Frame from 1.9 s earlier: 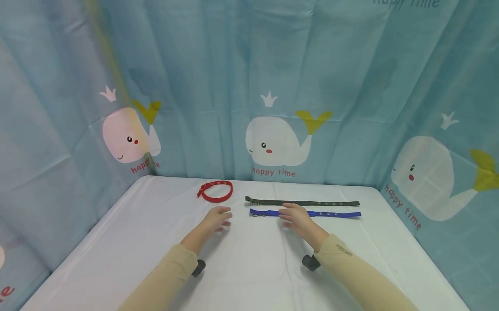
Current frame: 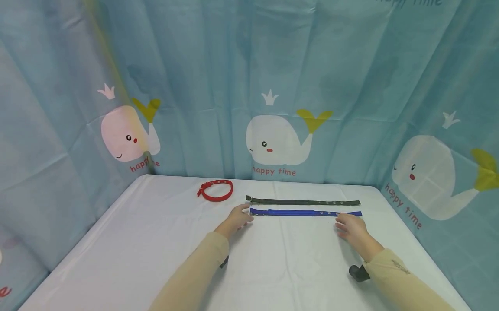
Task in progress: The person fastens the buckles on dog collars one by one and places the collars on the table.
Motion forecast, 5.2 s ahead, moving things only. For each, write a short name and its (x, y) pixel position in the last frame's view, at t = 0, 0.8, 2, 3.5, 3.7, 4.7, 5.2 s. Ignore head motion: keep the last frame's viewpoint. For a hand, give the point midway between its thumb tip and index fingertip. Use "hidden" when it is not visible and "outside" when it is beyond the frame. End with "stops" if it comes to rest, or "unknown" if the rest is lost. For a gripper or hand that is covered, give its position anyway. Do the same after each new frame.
blue dog collar: (305, 213) (305, 213) (299, 214) (297, 219) (294, 223) (281, 230) (276, 229)
left hand: (246, 213) (248, 213) (243, 218) (250, 200) (250, 199) (244, 200) (241, 202)
right hand: (338, 217) (360, 217) (351, 219) (335, 195) (332, 195) (307, 200) (300, 203)

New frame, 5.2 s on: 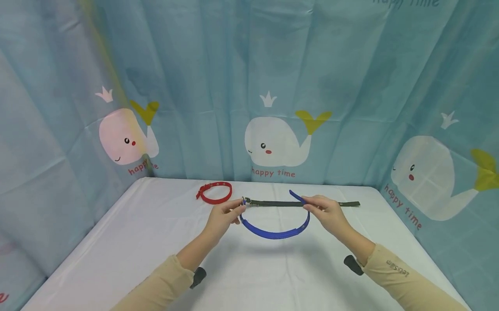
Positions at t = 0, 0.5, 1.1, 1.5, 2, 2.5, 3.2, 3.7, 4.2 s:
blue dog collar: (275, 232) (272, 227) (272, 225) (272, 227) (275, 228) (274, 227) (266, 224) (262, 231) (257, 239)
left hand: (240, 204) (244, 207) (250, 210) (252, 211) (259, 213) (260, 212) (257, 208) (261, 213) (265, 226)
right hand: (299, 204) (287, 211) (277, 215) (274, 214) (274, 216) (272, 217) (271, 217) (267, 203) (254, 215)

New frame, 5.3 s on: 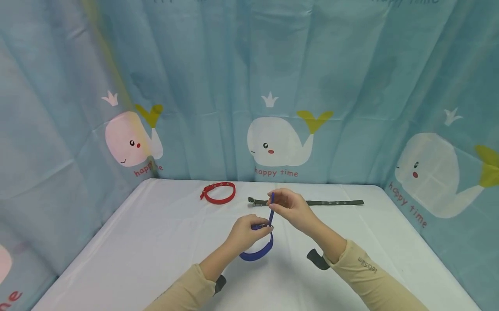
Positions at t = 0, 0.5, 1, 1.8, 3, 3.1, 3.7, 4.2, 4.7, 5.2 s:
blue dog collar: (259, 237) (260, 231) (262, 225) (261, 224) (262, 220) (260, 221) (255, 226) (253, 226) stops
left hand: (267, 229) (265, 224) (261, 221) (253, 215) (257, 213) (255, 213) (255, 217) stops
right hand: (265, 202) (268, 195) (272, 193) (279, 190) (269, 198) (270, 199) (271, 212) (265, 216) stops

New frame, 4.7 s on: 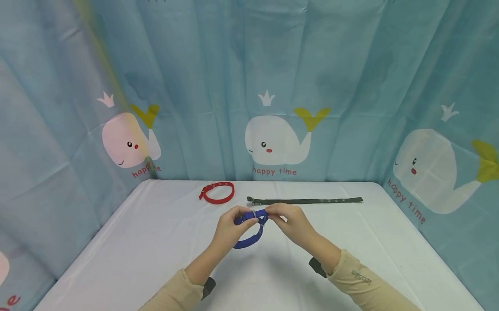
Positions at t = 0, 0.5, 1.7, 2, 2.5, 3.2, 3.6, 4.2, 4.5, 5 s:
blue dog collar: (249, 227) (250, 228) (252, 233) (254, 237) (253, 233) (256, 231) (254, 229) stops
left hand: (250, 218) (253, 219) (258, 228) (260, 231) (254, 222) (256, 222) (255, 221) (255, 221) (252, 221) (249, 219)
right hand: (261, 216) (263, 217) (256, 204) (257, 201) (267, 196) (267, 195) (266, 196) (266, 199) (260, 202) (255, 209)

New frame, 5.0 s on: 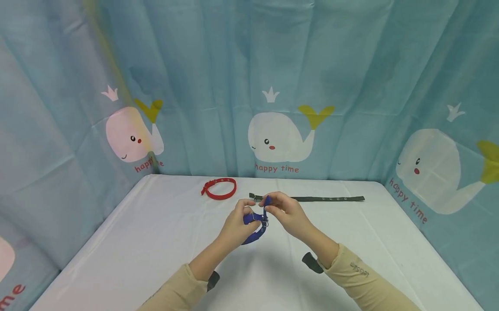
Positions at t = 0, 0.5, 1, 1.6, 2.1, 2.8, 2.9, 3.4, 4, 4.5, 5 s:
blue dog collar: (255, 225) (257, 222) (256, 219) (256, 213) (256, 212) (252, 213) (251, 213) (251, 218) (253, 222) (254, 226) (248, 221)
left hand: (252, 215) (253, 216) (252, 212) (254, 213) (255, 214) (253, 214) (253, 214) (250, 212) (253, 215) (249, 214) (237, 206)
right hand: (258, 206) (263, 198) (265, 202) (267, 210) (266, 211) (261, 214) (259, 214) (261, 212) (258, 215) (255, 219) (256, 219)

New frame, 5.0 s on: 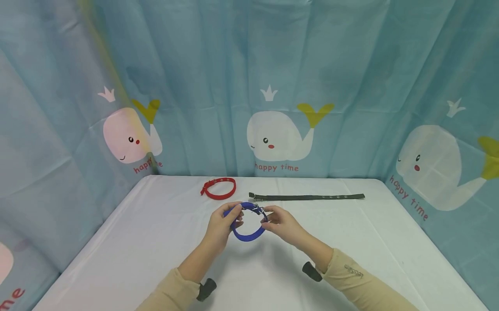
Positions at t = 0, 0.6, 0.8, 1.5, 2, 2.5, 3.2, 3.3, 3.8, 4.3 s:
blue dog collar: (247, 221) (238, 222) (234, 221) (220, 217) (217, 215) (217, 212) stops
left hand: (237, 206) (219, 209) (213, 214) (200, 215) (197, 215) (196, 212) (195, 213) (195, 213) (195, 215) (187, 216)
right hand: (256, 219) (245, 230) (242, 226) (229, 225) (225, 221) (224, 218) (226, 220) stops

